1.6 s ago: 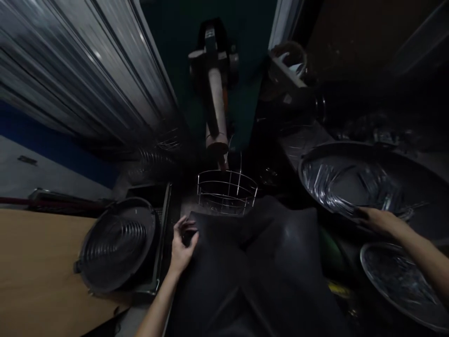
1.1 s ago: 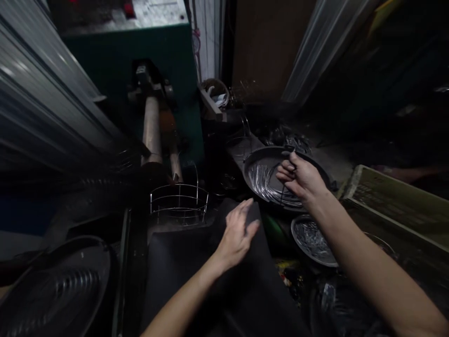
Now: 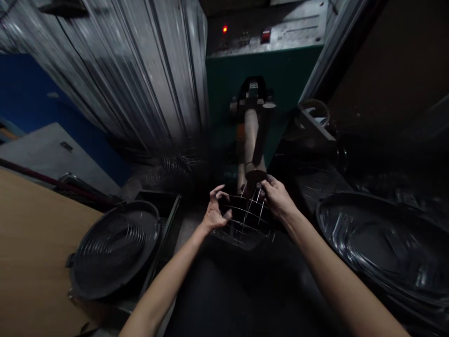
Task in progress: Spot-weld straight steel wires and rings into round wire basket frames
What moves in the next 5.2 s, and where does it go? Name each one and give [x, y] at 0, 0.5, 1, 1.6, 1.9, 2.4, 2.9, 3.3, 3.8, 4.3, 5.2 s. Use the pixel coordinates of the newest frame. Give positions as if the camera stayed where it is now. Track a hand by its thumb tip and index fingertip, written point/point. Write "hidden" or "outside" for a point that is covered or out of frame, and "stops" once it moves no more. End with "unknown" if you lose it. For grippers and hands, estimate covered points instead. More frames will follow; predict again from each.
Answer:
round wire basket frame: [243, 220] [240, 218] [241, 218] [277, 328] [255, 313] [260, 310] [254, 304] [251, 302] [251, 299] [256, 302] [250, 221]
left hand: [231, 211]/[225, 187] [226, 207]/[217, 183] [226, 207]/[220, 183] [238, 273]/[231, 226] [260, 281]/[262, 272] [267, 268]/[256, 262] [268, 262]/[270, 261] [262, 258]/[261, 259] [276, 232]/[278, 234] [232, 317]/[249, 292] [245, 227]/[239, 206]
right hand: [258, 178]/[259, 178] [248, 174]/[253, 177] [251, 171]/[257, 172] [327, 241]/[323, 238] [261, 216]/[254, 213] [267, 219]/[259, 203] [255, 282]/[250, 280] [255, 275]/[254, 273] [276, 315]/[277, 322] [258, 280]/[259, 276] [251, 187]/[258, 192]

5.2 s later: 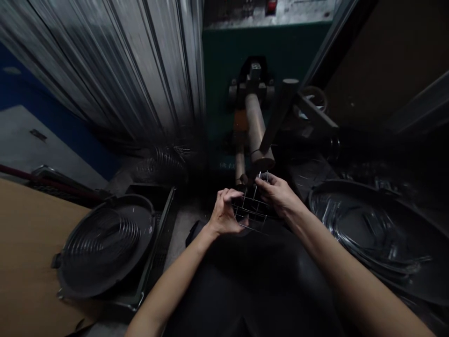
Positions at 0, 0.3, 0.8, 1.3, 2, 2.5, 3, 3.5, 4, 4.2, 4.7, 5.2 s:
round wire basket frame: [250, 211] [249, 205] [249, 200] [247, 204] [241, 201] [252, 214] [263, 240] outside outside outside outside [257, 308]
left hand: [246, 217]/[241, 196] [244, 212]/[239, 190] [243, 203]/[238, 180] [237, 202]/[228, 179] [233, 198]/[223, 177] [233, 226]/[233, 195] [260, 223]/[263, 227] [253, 244]/[254, 258] [235, 244]/[243, 233] [241, 242]/[245, 235] [240, 222]/[245, 213] [238, 191]/[238, 190]
right hand: [254, 176]/[259, 181] [251, 174]/[257, 178] [248, 168]/[255, 172] [253, 163]/[261, 171] [247, 164]/[252, 166] [263, 159]/[271, 166] [283, 247]/[268, 235] [317, 276]/[303, 265] [284, 261]/[272, 245] [281, 255]/[271, 241] [277, 229]/[258, 211] [266, 196]/[255, 186]

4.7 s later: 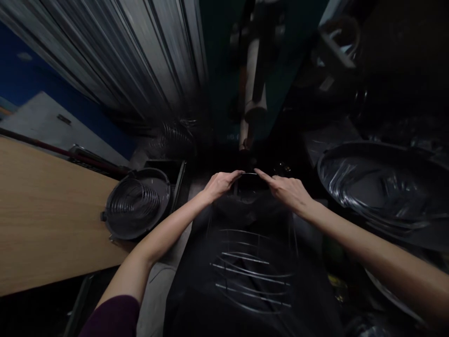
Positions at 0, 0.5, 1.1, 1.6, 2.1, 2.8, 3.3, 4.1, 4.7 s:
round wire basket frame: [251, 265] [249, 240] [253, 235] [242, 234] [241, 231] [234, 217] [244, 178] [218, 172] [219, 169]
left hand: [240, 180]/[245, 173] [237, 151]/[238, 152] [238, 149]/[239, 152] [232, 149]/[232, 155] [231, 149]/[232, 155] [204, 199]/[210, 200] [212, 169]/[219, 173] [201, 165]/[207, 170] [201, 164]/[207, 169]
right hand: [274, 185]/[258, 171] [265, 156]/[256, 148] [263, 152]/[260, 154] [259, 151]/[262, 158] [272, 161]/[272, 173] [321, 186]/[305, 189] [377, 255]/[378, 271] [323, 214]/[323, 217] [254, 157]/[255, 160]

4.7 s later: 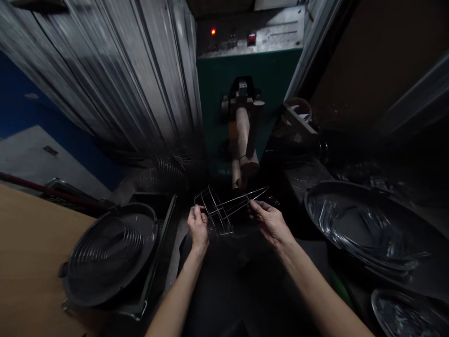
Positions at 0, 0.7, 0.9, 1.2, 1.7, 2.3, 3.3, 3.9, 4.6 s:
round wire basket frame: [216, 212] [216, 210] [215, 211] [216, 208] [213, 208] [227, 235] [225, 224] [212, 216] [208, 213]
short steel wire piece: hidden hidden hidden hidden hidden hidden hidden [252, 202] [243, 195]
left hand: [198, 205]/[203, 210] [199, 198]/[206, 205] [199, 196]/[205, 202] [199, 194]/[204, 200] [196, 195]/[202, 200] [196, 224]/[206, 226] [207, 213]/[211, 213] [193, 209]/[200, 207] [189, 202]/[196, 201]
right hand: [251, 201]/[251, 203] [244, 196]/[249, 198] [243, 194]/[248, 197] [248, 197]/[252, 200] [246, 226]/[248, 227] [240, 249]/[238, 250] unknown

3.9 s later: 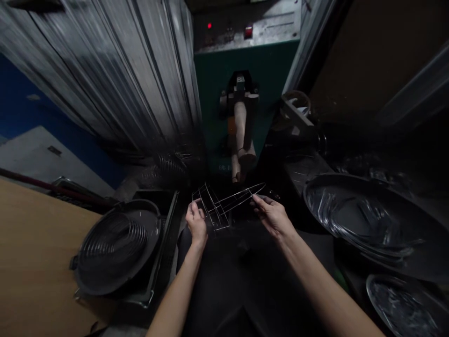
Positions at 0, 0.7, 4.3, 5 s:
round wire basket frame: [213, 208] [208, 206] [170, 220] hidden
short steel wire piece: [250, 193] [242, 187] hidden hidden
left hand: [194, 201]/[201, 200] [190, 195]/[197, 195] [130, 214]/[133, 230] [207, 229]/[204, 222]
right hand: [253, 195]/[254, 196] [241, 190]/[248, 190] unknown

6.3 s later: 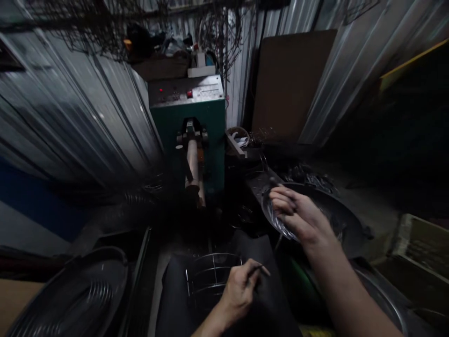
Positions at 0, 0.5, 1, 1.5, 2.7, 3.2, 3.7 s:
round wire basket frame: [214, 280] [214, 280] [225, 266] [210, 236] [206, 227] stops
curved steel handle wire: [279, 220] [229, 216] [219, 215] [215, 209] [216, 209] [215, 203] hidden
left hand: [261, 269]/[271, 275] [214, 261]/[222, 266] [205, 271]/[192, 243] [200, 237]/[187, 214] [196, 223]/[187, 204] unknown
right hand: [272, 190]/[285, 199] [219, 237]/[218, 241] [204, 224]/[208, 224] [200, 201]/[204, 201] [197, 194]/[199, 195] [293, 222]/[298, 224] [295, 207]/[300, 215]

